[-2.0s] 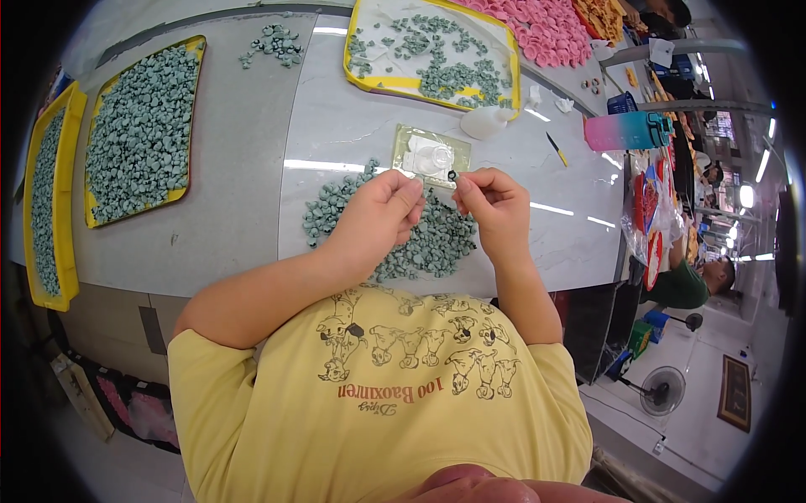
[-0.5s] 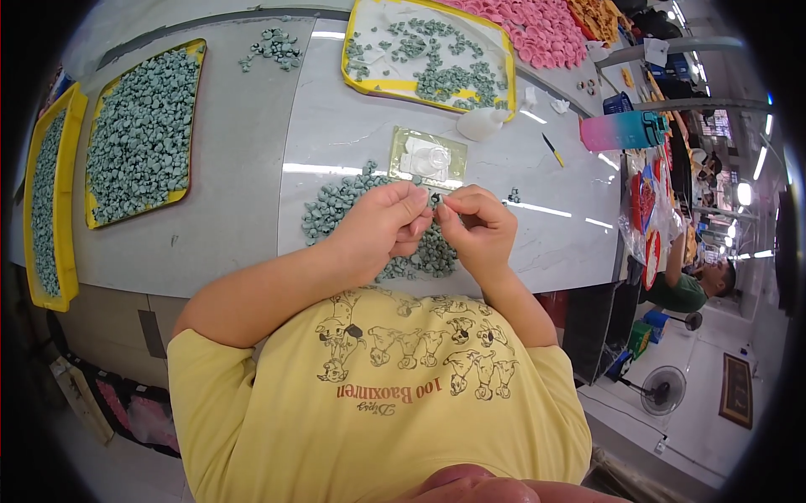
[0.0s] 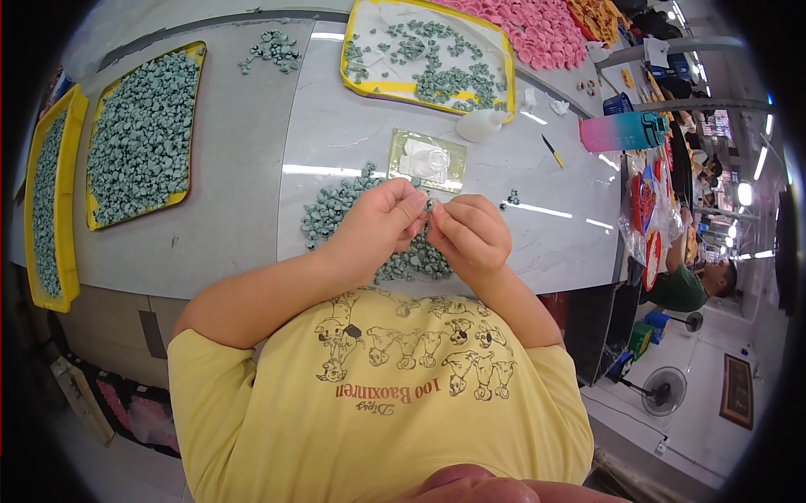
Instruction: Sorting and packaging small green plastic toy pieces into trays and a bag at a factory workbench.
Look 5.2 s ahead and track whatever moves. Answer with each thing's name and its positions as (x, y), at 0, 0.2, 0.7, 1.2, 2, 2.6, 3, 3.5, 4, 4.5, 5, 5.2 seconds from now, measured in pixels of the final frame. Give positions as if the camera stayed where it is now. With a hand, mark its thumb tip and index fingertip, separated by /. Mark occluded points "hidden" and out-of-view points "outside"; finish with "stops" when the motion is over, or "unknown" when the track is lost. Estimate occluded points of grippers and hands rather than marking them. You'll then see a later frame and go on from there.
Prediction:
small green plastic toy piece: (429, 205) (434, 197) (449, 206) (450, 214) (460, 237) hidden hidden hidden hidden hidden hidden hidden
small green plastic toy piece: (502, 206) (502, 206) (502, 206) (502, 206) (502, 206) (509, 207) (495, 200) (482, 200) (469, 199) (454, 200) stops
left hand: (424, 192)/(419, 213) (426, 193)/(426, 208) (439, 208)/(436, 221) unknown
right hand: (435, 214)/(439, 208) (441, 209)/(442, 195) (452, 213)/(454, 203) (459, 224)/(460, 215) (470, 242)/(467, 234) (521, 216)/(518, 205) (513, 215)/(510, 204) (490, 204)/(486, 193) (470, 211)/(466, 196) stops

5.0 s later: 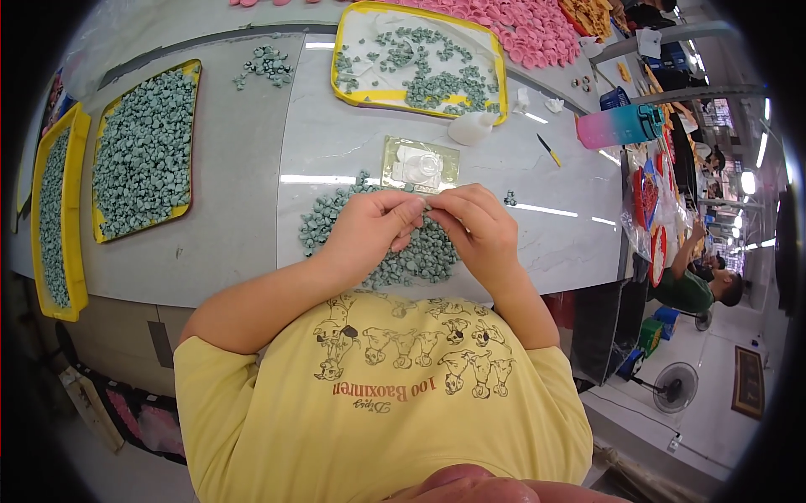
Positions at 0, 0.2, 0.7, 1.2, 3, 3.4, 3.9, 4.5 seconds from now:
small green plastic toy piece: (426, 206) (427, 203) (427, 209) (427, 168) (413, 201) (429, 198) (442, 212) hidden
left hand: (421, 202)/(425, 220) (422, 203)/(427, 221) (420, 208)/(425, 214) (400, 196)/(405, 185) (403, 184)/(396, 225) (418, 197)/(421, 228) (434, 217)/(430, 238) (425, 199)/(435, 186)
right hand: (438, 212)/(433, 192) (439, 211)/(438, 198) (439, 218)/(439, 206) (443, 190)/(437, 175) (423, 215)/(425, 208) (437, 209)/(437, 193) (459, 220)/(454, 209) (515, 190)/(517, 183)

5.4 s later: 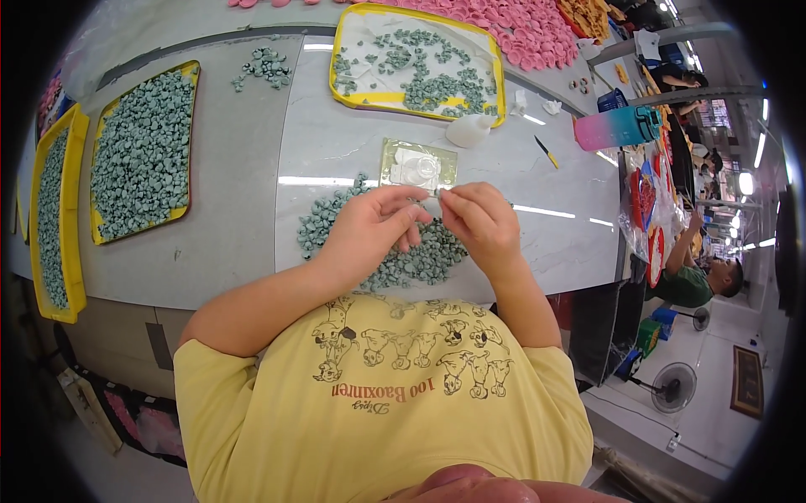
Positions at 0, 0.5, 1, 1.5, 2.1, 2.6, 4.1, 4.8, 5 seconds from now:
small green plastic toy piece: (437, 192) (423, 170) (409, 191) (392, 207) (383, 214) (389, 226) hidden hidden hidden
small green plastic toy piece: (504, 207) (504, 207) (504, 207) (504, 207) (504, 207) (504, 207) hidden (656, 296) (639, 285)
small green plastic toy piece: hidden hidden hidden hidden hidden hidden hidden (654, 257) (627, 270)
left hand: (418, 209)/(427, 213) (403, 204)/(407, 204) (383, 183)/(385, 208) (381, 188)/(379, 215) (381, 194)/(373, 224) (385, 199)/(388, 232) (668, 218)/(664, 209) (658, 252)/(654, 251) (629, 258)/(632, 263)
right hand: (445, 207)/(446, 194) (439, 192)/(432, 174) (416, 206)/(420, 197) (406, 217)/(408, 209) (396, 230)/(398, 219) (399, 239)/(404, 231) (672, 322)/(677, 317) (658, 303)/(658, 297) (642, 289)/(640, 285)

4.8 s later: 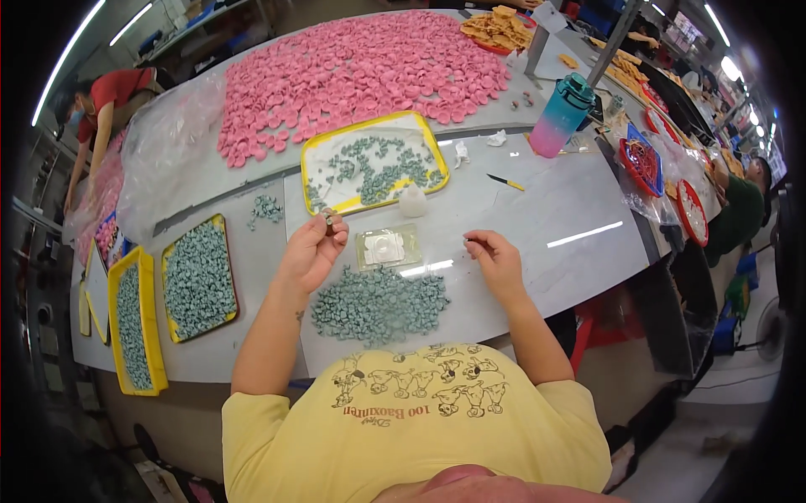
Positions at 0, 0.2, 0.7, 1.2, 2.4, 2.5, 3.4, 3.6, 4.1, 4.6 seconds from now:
small green plastic toy piece: (466, 239) (431, 239) (357, 237) (299, 236) (268, 254) (266, 254) (263, 258) (263, 257) hidden hidden
small green plastic toy piece: (284, 242) (284, 242) (284, 242) (284, 242) (284, 242) (284, 242) (284, 242) (284, 242) (318, 241) (352, 240)
small green plastic toy piece: (329, 219) (311, 238) (293, 243) hidden (262, 255) (262, 255) hidden hidden hidden hidden
left hand: (324, 215)/(335, 214) (302, 231)/(312, 232) (288, 245)/(293, 241) (275, 249)/(278, 253) (259, 254)/(260, 263) (259, 255)/(260, 263) (262, 258)/(265, 264) (260, 257)/(264, 263) (277, 260)/(281, 268) (274, 256)/(281, 251)
right hand: (472, 245)/(470, 239) (436, 241)/(435, 238) (350, 240)/(347, 232) (311, 246)/(302, 238) (273, 256)/(274, 254) (272, 257)/(271, 253) (274, 264)/(266, 259) (274, 262)/(267, 256) (303, 252)/(295, 247) (355, 243)/(354, 237)

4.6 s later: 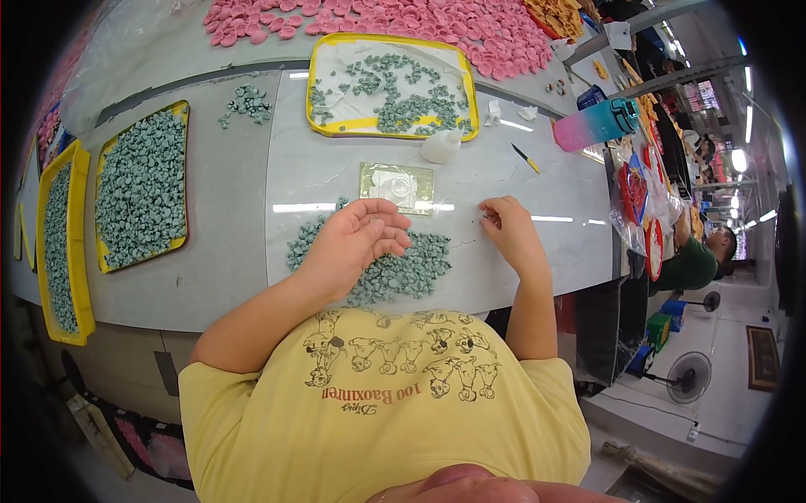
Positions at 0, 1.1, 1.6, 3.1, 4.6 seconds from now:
small green plastic toy piece: (485, 215) (385, 185) (367, 183) (343, 221) hidden
left hand: (383, 216)/(394, 209) (361, 219)/(370, 210) (344, 209)/(353, 203) (342, 218)/(345, 231) (563, 399)/(545, 398)
right hand: (485, 221)/(483, 210) (405, 206)/(394, 188) (391, 205)/(377, 187) (362, 228)/(359, 222) unknown

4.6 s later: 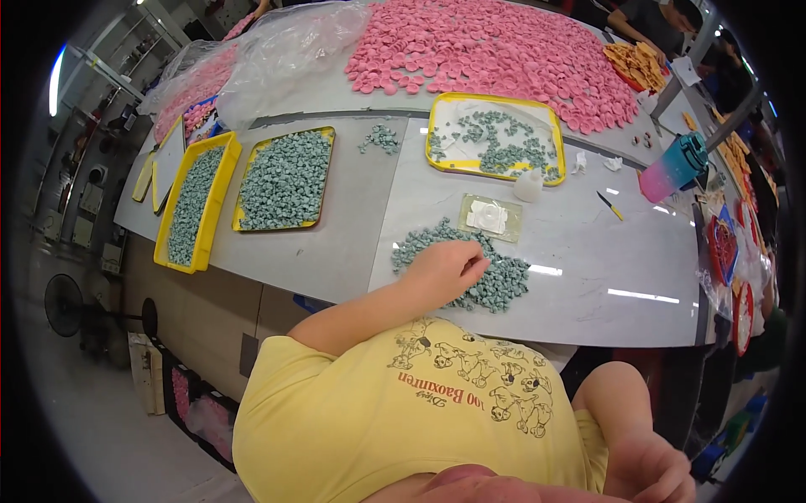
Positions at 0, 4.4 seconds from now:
left hand: (484, 266)/(473, 265) (465, 263)/(454, 263)

